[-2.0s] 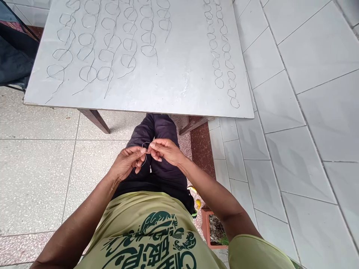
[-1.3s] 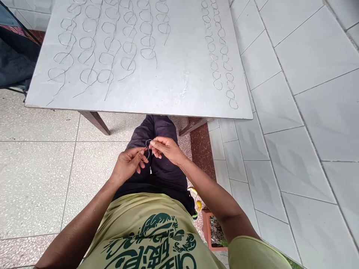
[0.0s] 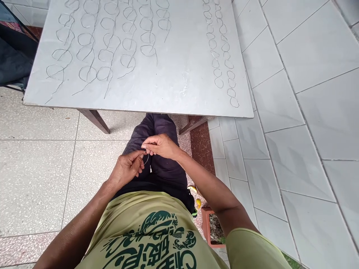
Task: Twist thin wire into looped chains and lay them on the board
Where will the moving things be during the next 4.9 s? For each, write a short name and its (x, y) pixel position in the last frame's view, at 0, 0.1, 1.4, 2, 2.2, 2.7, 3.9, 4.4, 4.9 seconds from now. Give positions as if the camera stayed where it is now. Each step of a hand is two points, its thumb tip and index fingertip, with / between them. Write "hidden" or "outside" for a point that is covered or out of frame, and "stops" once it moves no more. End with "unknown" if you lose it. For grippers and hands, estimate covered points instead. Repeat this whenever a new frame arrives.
thin wire twisted into a figure-eight: (146, 154) (148, 154) (146, 150) (145, 150) (144, 146) (149, 149) (146, 139) stops
left hand: (144, 157)/(149, 154) (145, 156)/(150, 154) (142, 160)/(148, 156) (144, 160)/(145, 163) (144, 159)/(146, 161) (149, 159)/(151, 156) (143, 137)/(145, 134) (135, 124)/(141, 132) (142, 130)/(146, 132)
right hand: (142, 146)/(143, 149) (143, 144)/(143, 148) (147, 142)/(147, 150) (146, 144)/(147, 153) (149, 145)/(148, 152) (153, 154)/(161, 163) (147, 140)/(151, 148) (144, 141)/(147, 149) (148, 145)/(152, 149)

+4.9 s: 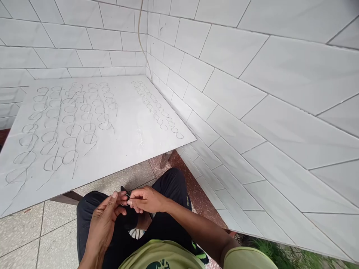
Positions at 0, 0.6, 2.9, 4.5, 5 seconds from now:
thin wire twisted into a figure-eight: (127, 200) (173, 142) (166, 135) stops
left hand: (118, 195)/(123, 193) (125, 209)/(125, 205) (128, 225)/(131, 223) (131, 224)/(133, 221) (142, 173)/(144, 173)
right hand: (127, 207)/(133, 208) (169, 139)/(173, 143) unknown

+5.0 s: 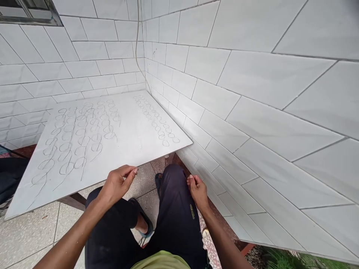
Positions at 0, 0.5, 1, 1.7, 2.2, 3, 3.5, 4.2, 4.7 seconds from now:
thin wire loop with a tail: (117, 120) (117, 120) (117, 120) (117, 120) (119, 121) (125, 120) (121, 121) (118, 124) (117, 123)
left hand: (136, 172)/(139, 173) (147, 141)/(147, 147) (149, 138)/(147, 144) (147, 135)/(144, 142) (146, 140)/(141, 142) (124, 123)/(126, 123) (120, 119)/(123, 120) (113, 118)/(118, 122) (115, 117)/(119, 124)
right hand: (189, 176)/(186, 177) (167, 177)/(169, 171) (167, 176)/(169, 170) (155, 146)/(153, 147) (120, 120)/(121, 119) (125, 109)/(126, 112) (123, 116)/(124, 118) (119, 119)/(120, 122) (119, 118)/(118, 120)

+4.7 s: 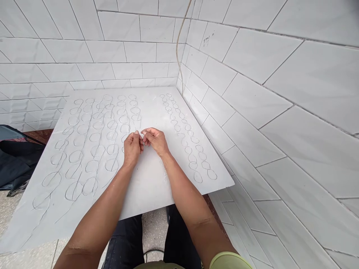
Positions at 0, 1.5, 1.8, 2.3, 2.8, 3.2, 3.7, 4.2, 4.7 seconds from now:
left hand: (139, 130)/(142, 139) (140, 133)/(141, 131) (139, 132)/(140, 133) (140, 134)/(141, 132) (141, 134)/(141, 133) (141, 135)/(141, 134) (138, 134)/(138, 134) (139, 135)/(137, 136) (141, 137)/(137, 138)

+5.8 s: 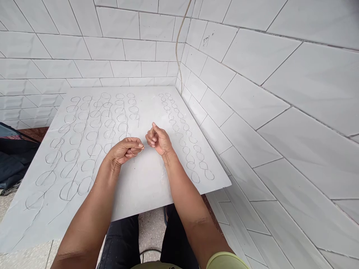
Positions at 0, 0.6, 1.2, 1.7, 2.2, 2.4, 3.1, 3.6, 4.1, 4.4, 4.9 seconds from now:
thin wire loop with a tail: (145, 145) (144, 141) (142, 139) (143, 140) (143, 142) (144, 143) (139, 137) (137, 139) (135, 138) (135, 140) (131, 142)
left hand: (144, 146)/(139, 148) (145, 145)/(141, 147) (143, 142)/(140, 144) (143, 143)/(140, 145) (144, 146)/(141, 147) (145, 148)/(142, 149) (140, 135)/(140, 138) (131, 129)/(127, 125) (135, 135)/(135, 137) (133, 134)/(134, 138) (128, 131)/(129, 134)
right hand: (156, 122)/(153, 136) (150, 130)/(145, 128) (148, 133)/(143, 129) (147, 131)/(143, 131) (145, 134)/(141, 136) (145, 136)/(142, 137) (139, 133)/(138, 137) (141, 135)/(140, 141) (141, 139)/(140, 144) (138, 139)/(138, 145) (140, 134)/(137, 139)

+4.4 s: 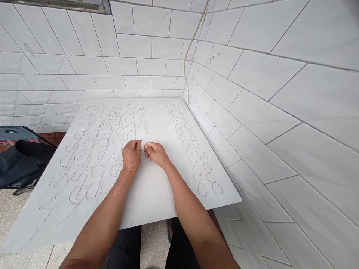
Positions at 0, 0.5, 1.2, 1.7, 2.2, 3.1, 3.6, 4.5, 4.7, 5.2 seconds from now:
left hand: (142, 142)/(142, 146) (137, 138)/(138, 141) (136, 140)/(136, 144) (138, 140)/(138, 140) (139, 139)/(138, 135) (142, 138)/(145, 141) (145, 140)/(144, 144) stops
right hand: (147, 147)/(146, 153) (149, 142)/(146, 146) (143, 148)/(144, 150) (143, 146)/(145, 149) (143, 148)/(144, 150) (146, 144)/(147, 147) (148, 143)/(147, 144) (151, 148)/(145, 149) (150, 148)/(145, 150) (149, 145)/(148, 149)

